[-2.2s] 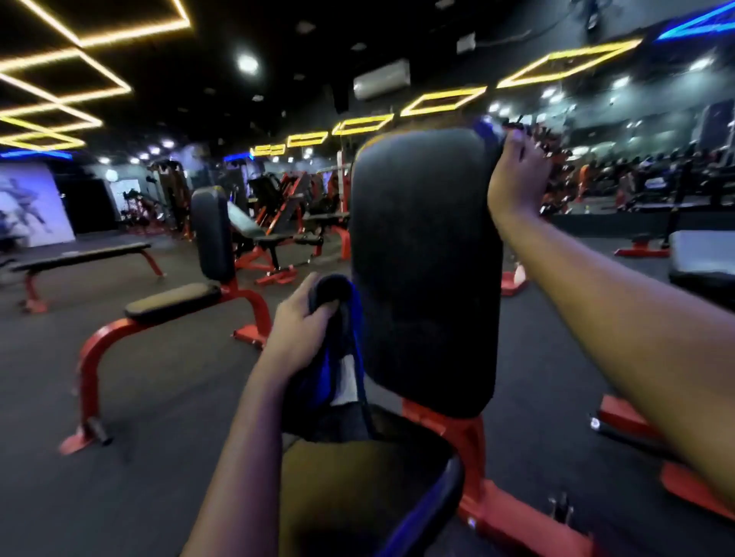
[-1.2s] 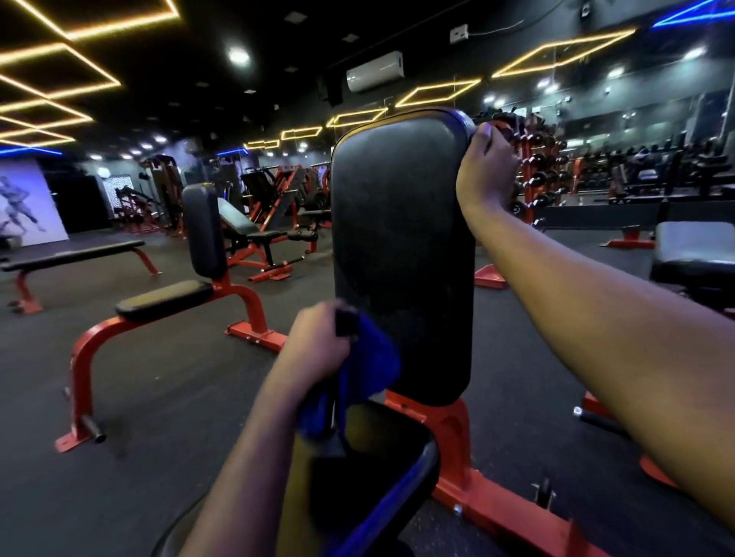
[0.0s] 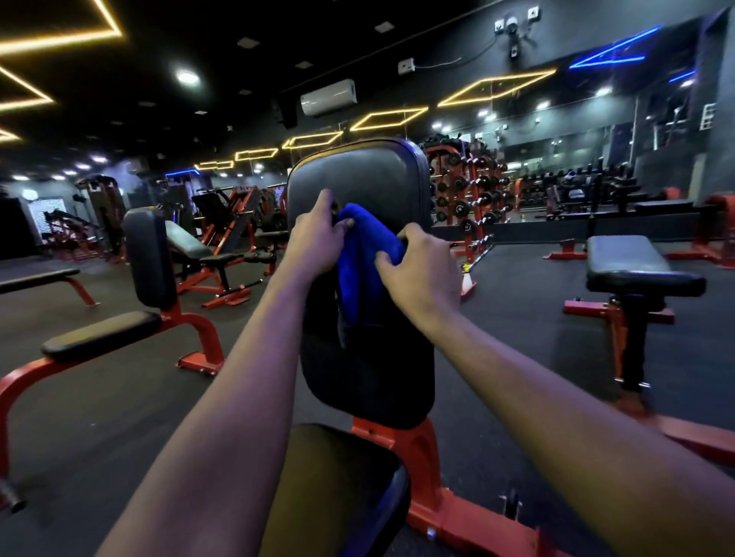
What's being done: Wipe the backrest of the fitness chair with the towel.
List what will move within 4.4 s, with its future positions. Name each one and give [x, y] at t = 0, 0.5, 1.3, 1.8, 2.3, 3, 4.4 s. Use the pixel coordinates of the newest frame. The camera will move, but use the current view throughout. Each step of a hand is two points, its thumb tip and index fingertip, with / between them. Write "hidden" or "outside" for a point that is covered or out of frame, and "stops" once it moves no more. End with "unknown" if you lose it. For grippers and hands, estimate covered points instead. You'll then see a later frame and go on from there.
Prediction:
blue and black towel: [365, 264] [409, 283] [393, 310] [382, 271] [374, 265] [309, 257] [358, 268]
left hand: [349, 218]/[339, 206] [382, 240]/[363, 230] [420, 288]/[391, 250] [411, 230]/[383, 189] [391, 224]/[365, 186] [303, 223]/[284, 196] [388, 222]/[362, 189]
right hand: [381, 248]/[397, 243] [396, 233]/[415, 220] [430, 186]/[420, 173] [424, 192]/[415, 181] [428, 188]/[426, 177] [432, 188]/[420, 175] [428, 194]/[421, 189]

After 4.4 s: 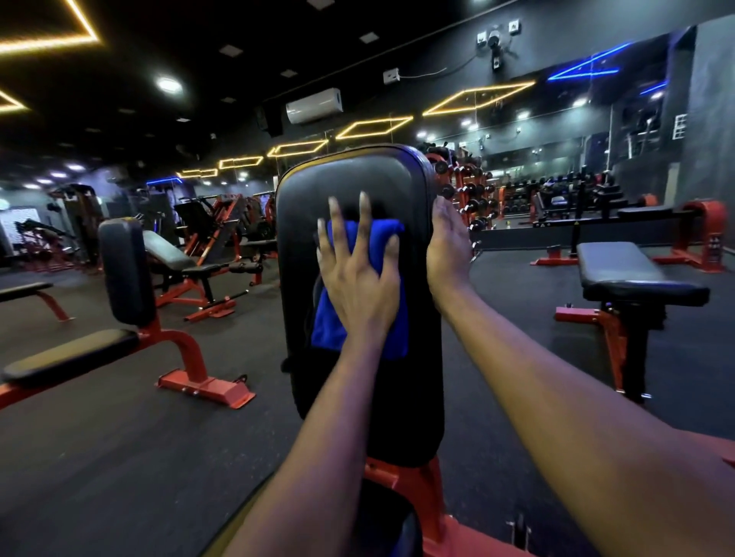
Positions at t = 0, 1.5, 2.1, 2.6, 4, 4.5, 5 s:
blue and black towel: [359, 289] [388, 429] [352, 415] [363, 435] hidden [398, 405] [392, 445]
left hand: [393, 238]/[363, 201] [380, 378]/[350, 352] [327, 361]/[298, 353] [350, 381]/[317, 371] unknown
right hand: [435, 206]/[426, 200] [446, 296]/[423, 307] [450, 311]/[437, 339] [448, 311]/[437, 342] unknown

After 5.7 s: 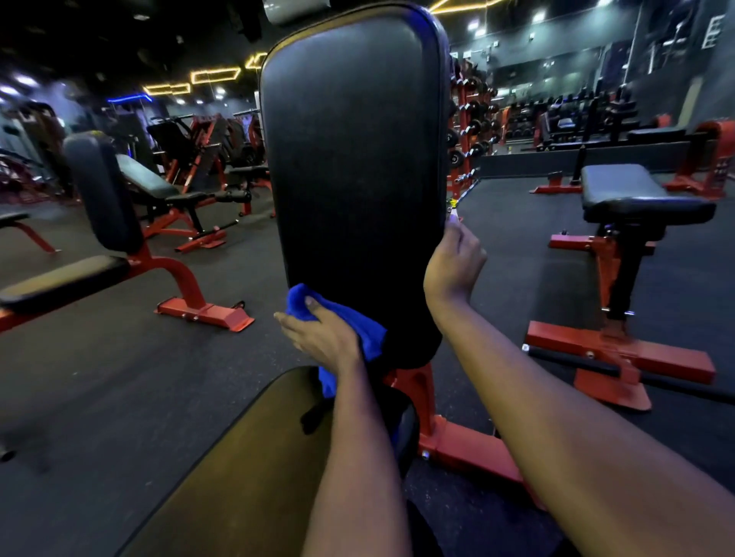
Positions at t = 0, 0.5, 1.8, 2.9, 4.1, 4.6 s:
blue and black towel: [340, 338] [330, 336] [315, 220] [389, 127] [405, 36] [382, 35]
left hand: [308, 301]/[281, 315] [296, 298]/[272, 315] [322, 161]/[275, 143] [461, 134]/[466, 55] [480, 31]/[465, 28] outside
right hand: [455, 222]/[441, 250] [455, 221]/[441, 247] [455, 222]/[441, 248] [453, 218]/[431, 236] [456, 148]/[426, 167] [459, 145]/[429, 174]

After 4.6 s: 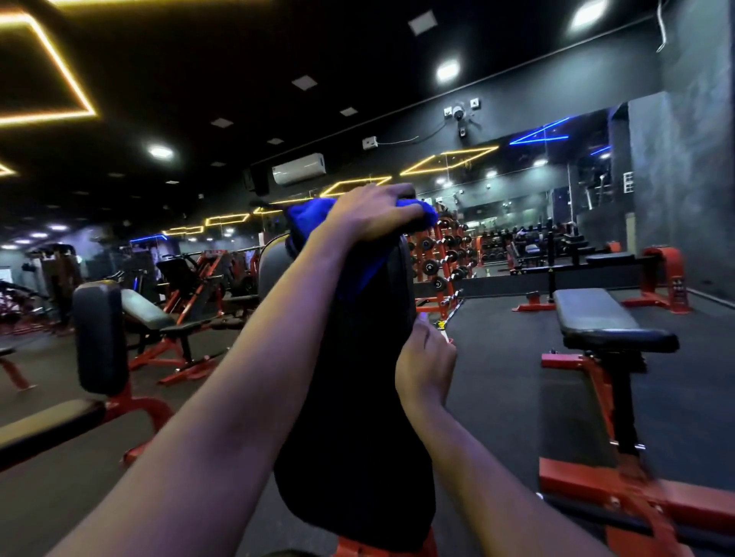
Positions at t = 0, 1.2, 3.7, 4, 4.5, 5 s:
blue and black towel: [356, 235] [263, 340] [327, 514] [305, 530] outside outside
left hand: [416, 206]/[404, 201] [261, 298]/[278, 311] [286, 487]/[266, 491] [279, 498]/[267, 501] [221, 533]/outside [237, 542]/outside
right hand: [426, 315]/[402, 340] [426, 317]/[404, 348] [428, 319]/[407, 343] [332, 474]/[333, 455] [276, 529]/[273, 535] [324, 546]/[322, 545]

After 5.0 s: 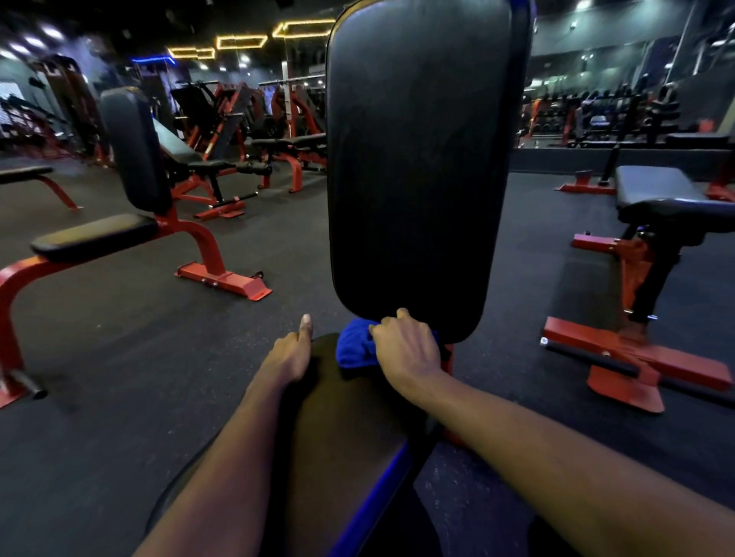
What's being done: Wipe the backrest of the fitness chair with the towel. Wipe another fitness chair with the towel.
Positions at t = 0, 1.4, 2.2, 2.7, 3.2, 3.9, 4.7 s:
blue and black towel: [365, 345] [489, 274] [514, 27] [480, 125] outside outside outside
left hand: [306, 318]/[302, 342] [345, 196]/[329, 194] [341, 94]/[332, 94] outside outside outside outside
right hand: [383, 328]/[378, 329] [455, 260]/[497, 257] [490, 3]/outside [434, 194]/[419, 125] outside outside outside

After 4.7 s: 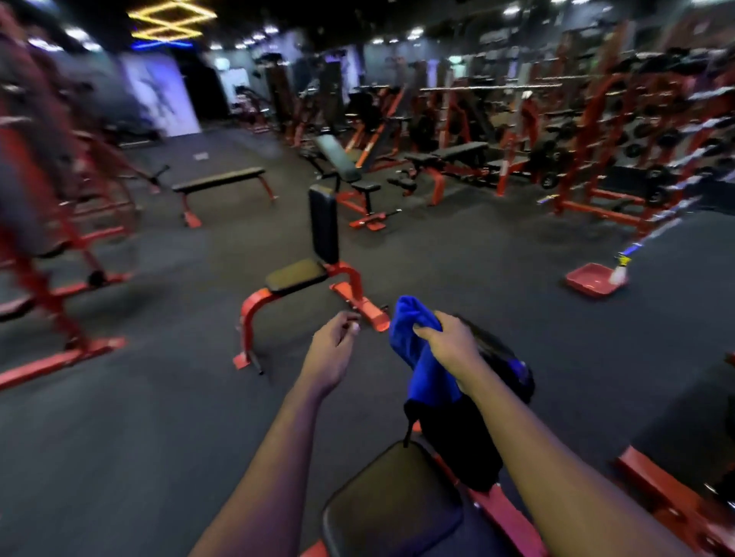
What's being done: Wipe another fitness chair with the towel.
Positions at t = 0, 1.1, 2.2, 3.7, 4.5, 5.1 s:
blue and black towel: [425, 356] outside outside outside outside outside
left hand: [355, 327]/[365, 323] outside outside outside outside outside
right hand: [416, 330]/[416, 331] outside outside [84, 287]/[91, 284] [76, 278]/[85, 273] [58, 270]/[62, 261]

